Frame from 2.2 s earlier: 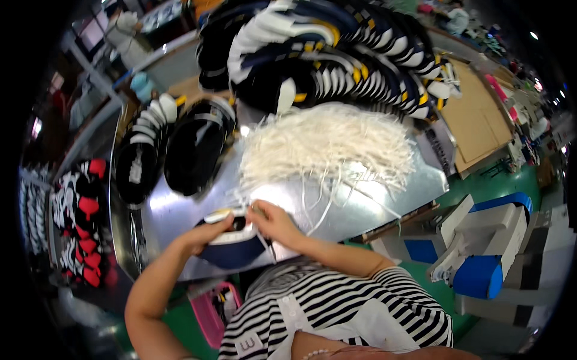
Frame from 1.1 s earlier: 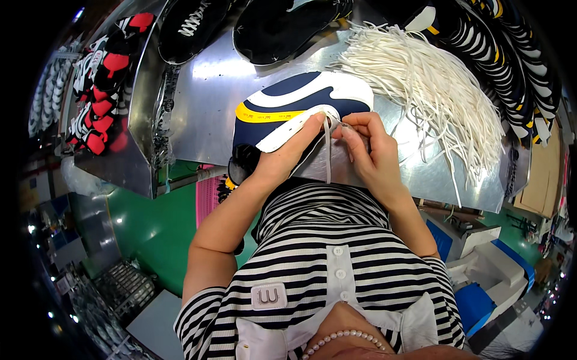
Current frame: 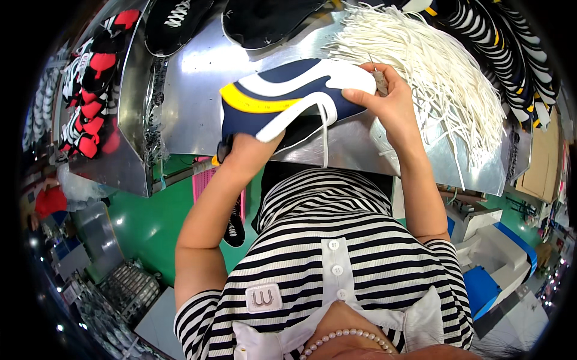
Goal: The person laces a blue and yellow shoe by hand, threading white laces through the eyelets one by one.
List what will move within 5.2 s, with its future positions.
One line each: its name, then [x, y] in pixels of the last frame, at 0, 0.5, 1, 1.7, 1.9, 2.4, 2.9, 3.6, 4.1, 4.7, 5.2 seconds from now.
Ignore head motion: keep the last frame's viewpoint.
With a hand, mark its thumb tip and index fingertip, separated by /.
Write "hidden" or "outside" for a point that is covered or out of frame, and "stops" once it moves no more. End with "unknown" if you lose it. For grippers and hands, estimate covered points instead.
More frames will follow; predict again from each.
navy, white and yellow shoe upper: [290, 99] [276, 88] [259, 85] [302, 110] [299, 107] [298, 108] [293, 111] [284, 105] [310, 104] [304, 106] [284, 119]
white shoelace: [325, 135] [315, 130] [318, 121] [337, 112] [331, 112] [319, 103] [329, 155] [315, 139] [225, 96] [340, 118] [324, 129]
small lacing hook tool: [380, 81] [334, 115] [383, 172] [354, 83] [357, 132] [386, 112] [414, 93] [369, 100] [398, 102] [387, 112] [335, 94]
left hand: [284, 112]/[293, 97] [303, 119]/[298, 105] [278, 105]/[272, 90] [321, 115]/[308, 116] [321, 110]/[305, 112] [317, 134]/[321, 117] [298, 149]/[313, 140] [293, 109]/[293, 106] [137, 114]/[132, 111] [315, 100]/[312, 93] [291, 94]/[296, 112]
right hand: [343, 93]/[358, 69] [314, 118]/[318, 122] [372, 176]/[369, 169] [340, 79]/[347, 65] [342, 127]/[345, 124] [324, 125]/[332, 117] [394, 96]/[399, 91] [342, 100]/[358, 90] [374, 96]/[387, 89] [358, 113]/[361, 99] [313, 101]/[318, 84]

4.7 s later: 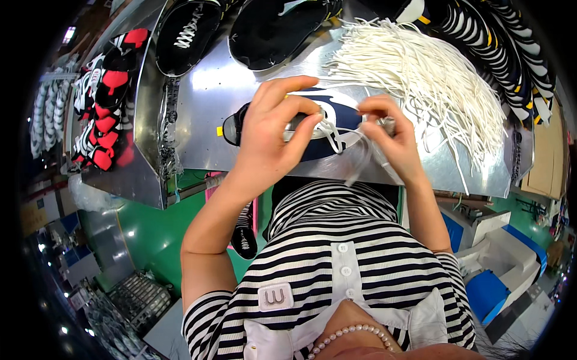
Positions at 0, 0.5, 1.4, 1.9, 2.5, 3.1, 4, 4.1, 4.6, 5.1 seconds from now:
navy, white and yellow shoe upper: [307, 124] [290, 135] [297, 131] [293, 131] [297, 129] [294, 136] [296, 129] [295, 128] [296, 133] [296, 135]
white shoelace: [341, 133] [328, 144] [328, 147] [320, 149] [329, 141] [219, 138] [319, 133] [318, 133] [322, 134] [313, 159]
small lacing hook tool: [386, 125] [337, 110] hidden hidden [325, 98] [325, 91] [333, 148] [332, 148] [350, 150] [320, 140]
left hand: [316, 118]/[314, 112] [296, 111]/[302, 128] [307, 127]/[304, 130] [303, 127]/[305, 138] [313, 120]/[306, 111] [76, 223]/[85, 215] [308, 148]/[292, 140] [308, 149]/[293, 141] [308, 155]/[295, 141] [309, 166]/[300, 157]
right hand: [358, 127]/[361, 114] [317, 117]/[321, 101] [327, 127]/[329, 123] [318, 132]/[320, 127] [323, 101]/[322, 91] [322, 93]/[326, 86] [328, 153]/[330, 139] [326, 153]/[329, 139] [338, 154]/[340, 143] [311, 150]/[307, 137]

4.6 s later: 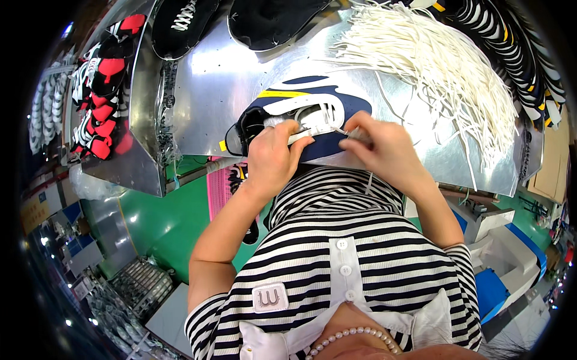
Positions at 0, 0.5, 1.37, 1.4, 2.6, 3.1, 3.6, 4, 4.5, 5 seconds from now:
navy, white and yellow shoe upper: [299, 117] [300, 119] [294, 133] [294, 134] [303, 124] [309, 111] [317, 86] [310, 99] [303, 101] [309, 100]
white shoelace: [328, 119] [318, 145] [316, 133] [316, 135] [322, 125] [335, 119] [336, 106] [337, 124] [330, 97] [332, 96]
small lacing hook tool: [358, 136] [325, 124] [328, 105] [328, 107] [353, 107] [368, 138] [372, 116] [350, 174] [353, 87] [356, 132]
left hand: [312, 141]/[299, 125] [314, 152]/[304, 143] [306, 124]/[286, 104] [306, 123]/[287, 105] [286, 118]/[287, 97] [323, 135]/[318, 118] [330, 117]/[314, 99] [321, 118]/[318, 103] [326, 120]/[319, 108] [327, 120]/[313, 109]
right hand: [345, 140]/[348, 128] [316, 135]/[311, 122] [307, 113]/[307, 103] [307, 114]/[308, 103] [341, 111]/[348, 103] [358, 146]/[359, 134] [348, 118]/[351, 110] [332, 185]/[339, 186] [328, 87]/[328, 84] [351, 133]/[355, 127]

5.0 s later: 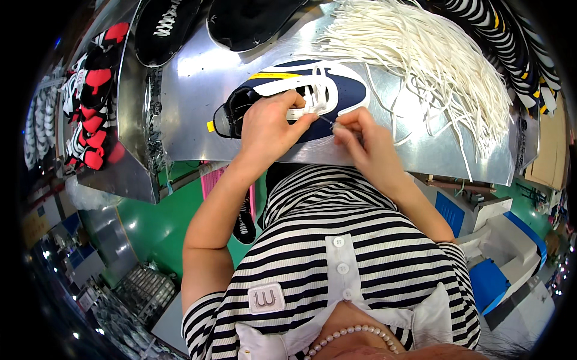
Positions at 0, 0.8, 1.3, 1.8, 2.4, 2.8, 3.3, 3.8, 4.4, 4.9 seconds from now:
navy, white and yellow shoe upper: [293, 99] [291, 108] [286, 120] [302, 113] [288, 121] [287, 119] [281, 116] [294, 117] [296, 119] [311, 109]
white shoelace: [316, 94] [310, 105] [301, 126] [320, 122] [314, 122] [316, 121] [308, 129] [316, 122] [309, 123] [311, 112]
small lacing hook tool: [343, 129] [319, 117] hidden hidden [327, 93] [341, 107] [343, 101] [344, 95] [333, 131] [319, 161]
left hand: [313, 118]/[298, 108] [313, 131]/[306, 123] [298, 137]/[300, 132] [311, 140]/[310, 133] [303, 108]/[283, 89] [307, 111]/[286, 88] [303, 119]/[291, 94] [301, 132]/[293, 92] [307, 123]/[295, 90] [299, 88]/[295, 76]
right hand: [337, 130]/[342, 124] [317, 121]/[323, 116] [322, 127]/[318, 118] [444, 3]/outside [308, 99]/[307, 90] [326, 109]/[331, 97] [310, 115]/[313, 98] [328, 95]/[328, 85] [325, 128]/[314, 114] [303, 156]/[294, 148]

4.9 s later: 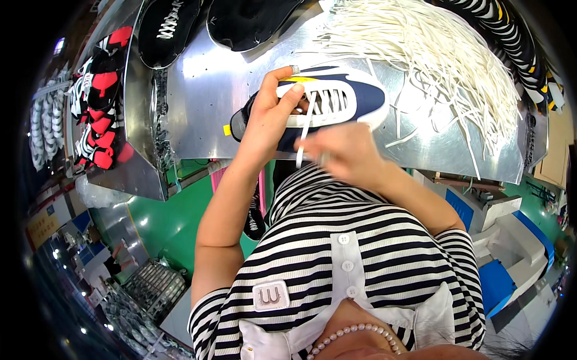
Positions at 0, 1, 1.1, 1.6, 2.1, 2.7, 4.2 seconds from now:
navy, white and yellow shoe upper: [314, 106] [300, 109] [300, 107] [302, 108] [307, 121] [303, 123] [178, 91]
white shoelace: [313, 110] [313, 106] [315, 105] [315, 107] [319, 124] [322, 122] [211, 80]
small lacing hook tool: [322, 158] [336, 115] [333, 127] hidden hidden hidden [362, 88]
left hand: [300, 85]/[297, 74] [311, 128]/[299, 118] [311, 132]/[297, 118] [316, 143]/[311, 127] [313, 152]/[308, 142] [309, 156]/[306, 144] [186, 100]/[179, 83]
right hand: [306, 154]/[297, 146] [315, 116]/[321, 102] [329, 130]/[335, 124] [318, 126]/[324, 127] [332, 114]/[330, 105] [334, 92]/[335, 87] [347, 93]/[344, 82]

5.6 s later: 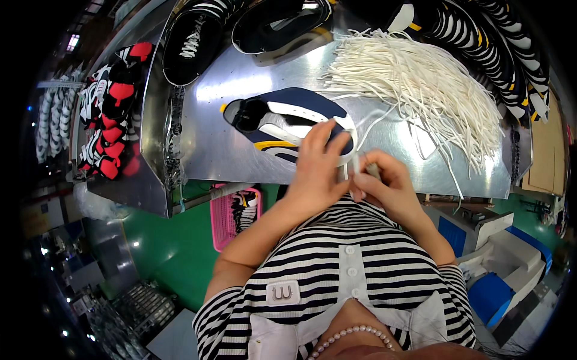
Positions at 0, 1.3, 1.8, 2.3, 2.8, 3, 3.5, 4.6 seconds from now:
small lacing hook tool: [371, 173] [331, 138] [331, 134] [364, 108] [339, 125] [320, 125] [383, 210] [337, 153]
navy, white and yellow shoe upper: [287, 124] [284, 127] [275, 141] [279, 130] [272, 128] [264, 114] [245, 83] [292, 137]
white shoelace: [356, 160] [303, 157] [317, 151] [304, 154] [304, 139] [292, 124] [323, 155] [323, 130]
left hand: [349, 174]/[348, 135] [304, 129]/[306, 127] [311, 134]/[309, 128] [286, 123]/[297, 127] [288, 151]/[282, 139] [285, 139]/[279, 128] [244, 111]/[235, 96] [312, 139]/[301, 143]
right hand: [356, 175]/[355, 173] [314, 142]/[318, 138] [325, 135]/[328, 131] [339, 118]/[350, 91] [319, 129]/[321, 125] [296, 128]/[299, 125] [373, 217]/[374, 212] [330, 153]/[335, 152]

